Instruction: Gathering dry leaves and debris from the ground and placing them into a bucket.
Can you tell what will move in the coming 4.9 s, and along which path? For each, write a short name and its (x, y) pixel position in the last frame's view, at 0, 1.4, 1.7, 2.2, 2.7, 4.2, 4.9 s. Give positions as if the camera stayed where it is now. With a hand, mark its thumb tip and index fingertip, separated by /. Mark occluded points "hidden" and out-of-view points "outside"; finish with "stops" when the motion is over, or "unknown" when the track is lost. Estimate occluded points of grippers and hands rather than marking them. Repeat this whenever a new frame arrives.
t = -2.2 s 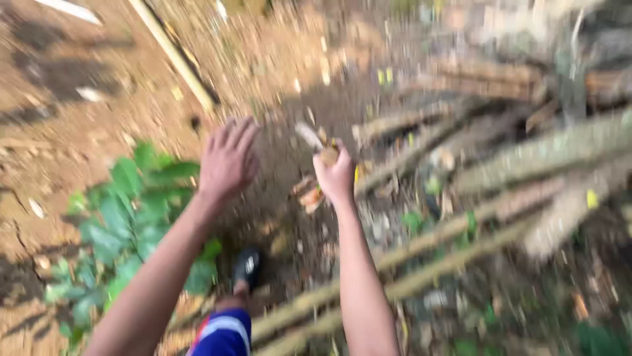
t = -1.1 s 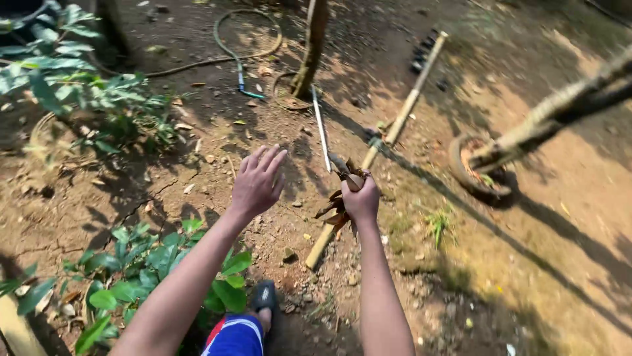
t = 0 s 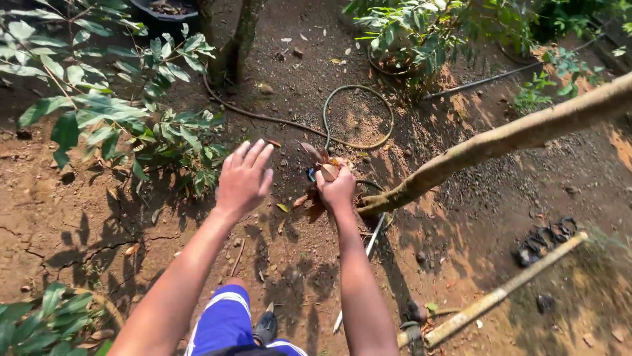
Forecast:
bunch of dry brown leaves: (322, 180) outside outside outside outside outside outside
left hand: (271, 171)/(268, 144) outside outside outside outside outside outside
right hand: (319, 169)/(330, 161) outside outside outside outside outside outside

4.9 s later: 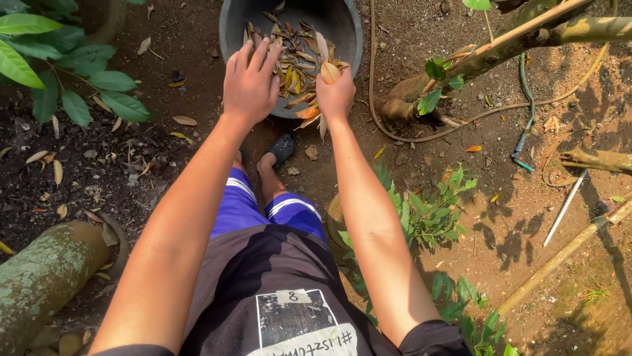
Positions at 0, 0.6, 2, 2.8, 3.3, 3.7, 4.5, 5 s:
bunch of dry brown leaves: (324, 77) (328, 67) (285, 42) (285, 42) (285, 42) (285, 42) (285, 42) hidden
single tan dry leaf: hidden hidden (346, 64) (337, 77) (301, 43) (307, 22) hidden hidden
left hand: (274, 76)/(276, 44) (271, 57)/(273, 25) (286, 62)/(294, 38) (281, 65)/(288, 51) (277, 57)/(285, 40) (301, 68)/(312, 50) (500, 206)/(533, 200) (610, 208)/outside
right hand: (319, 73)/(337, 63) (336, 34)/(342, 45) (317, 78)/(329, 66) (340, 82)/(342, 78) (309, 52)/(317, 43) (327, 79)/(336, 73) (508, 234)/(525, 240) (610, 237)/(631, 245)

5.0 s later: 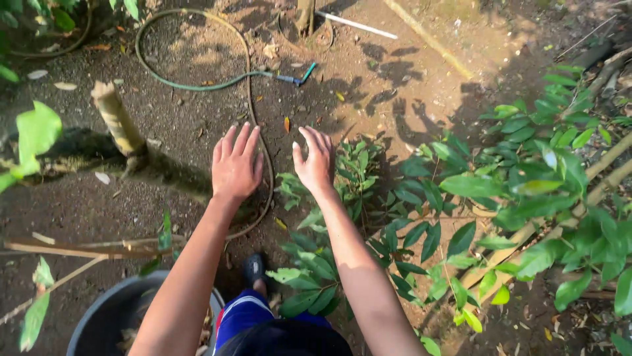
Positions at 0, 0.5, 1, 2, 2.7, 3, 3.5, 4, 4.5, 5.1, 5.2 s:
left hand: (260, 156)/(255, 126) (275, 63)/(272, 35) outside outside outside outside outside outside outside outside outside
right hand: (296, 144)/(302, 127) (314, 55)/(320, 39) outside outside outside outside outside outside outside outside outside

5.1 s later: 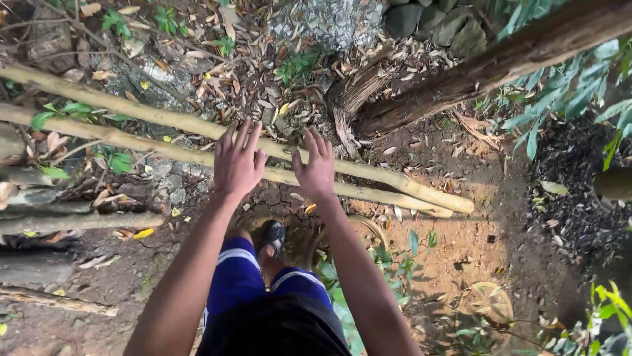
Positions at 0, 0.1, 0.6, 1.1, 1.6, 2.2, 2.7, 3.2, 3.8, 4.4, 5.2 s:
handful of brown and yellow leaves: hidden hidden hidden hidden hidden hidden hidden (273, 90) (271, 88) (265, 103) (265, 93)
left hand: (262, 149)/(256, 121) (264, 133)/(258, 103) (267, 38)/(263, 7) (259, 28)/(251, 5) (246, 66)/(234, 53) (244, 85)/(234, 74) (253, 90)/(244, 78) (256, 91)/(247, 81) (254, 88)/(244, 78) (253, 87)/(244, 77) (253, 93)/(244, 82)
right hand: (295, 150)/(307, 128) (298, 132)/(309, 107) (298, 44)/(305, 16) (291, 32)/(294, 7) (262, 67)/(258, 49) (252, 81)/(246, 68) (269, 89)/(262, 76) (274, 97)/(273, 84) (271, 90)/(269, 86) (268, 106)/(265, 100) (272, 95)/(269, 91)

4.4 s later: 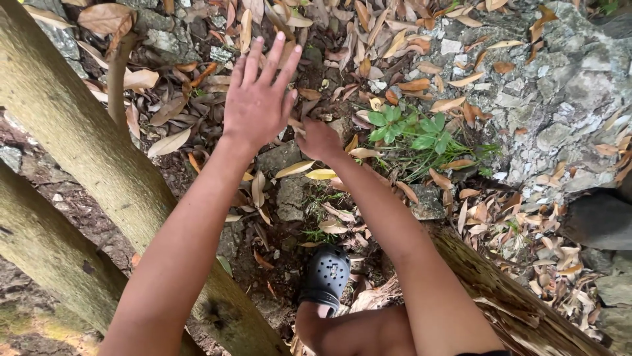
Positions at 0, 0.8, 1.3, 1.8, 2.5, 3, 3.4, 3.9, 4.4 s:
handful of tan dry leaves: hidden hidden hidden hidden (278, 143) (293, 143) (277, 134) (262, 134) (288, 95)
handful of brown and yellow leaves: (299, 127) (315, 114) (336, 122) (321, 144) (335, 137) (325, 163) (320, 157) (321, 155) (323, 149)
left hand: (293, 86)/(296, 43) (274, 99)/(278, 54) (302, 152)/(316, 117) (297, 148)/(308, 115) (298, 170)/(295, 169) (291, 154)/(293, 142) (281, 154)/(279, 139) (267, 154)/(260, 140) (304, 115)/(301, 101)
right hand: (297, 137)/(305, 123) (322, 130)/(326, 118) (337, 129)/(346, 115) (329, 159)/(334, 141) (342, 155)/(345, 139) (331, 178)/(332, 161) (329, 175)/(333, 165) (328, 173)/(333, 160) (329, 166)/(330, 145)

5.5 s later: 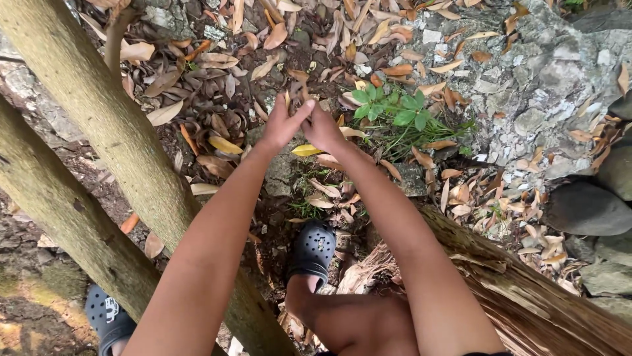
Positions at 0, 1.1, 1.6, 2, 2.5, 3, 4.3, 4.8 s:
handful of tan dry leaves: (292, 101) (259, 98) (273, 102) (266, 102) (246, 92) (259, 96) (234, 63) (229, 85)
handful of brown and yellow leaves: (306, 103) (333, 155) (321, 140) (307, 153) (286, 122) (286, 120) (269, 24) (255, 27)
left hand: (308, 101)/(298, 100) (260, 96)/(263, 101) (280, 100)/(288, 105) (271, 103)/(273, 100) (247, 89)/(253, 92) (259, 94)/(261, 89) (240, 56)/(238, 62) (232, 80)/(231, 84)
right hand: (302, 121)/(306, 107) (333, 168)/(337, 152) (333, 151)/(321, 131) (315, 157)/(309, 148) (271, 132)/(278, 120) (275, 128)/(278, 126) (282, 53)/(271, 40) (255, 46)/(248, 24)

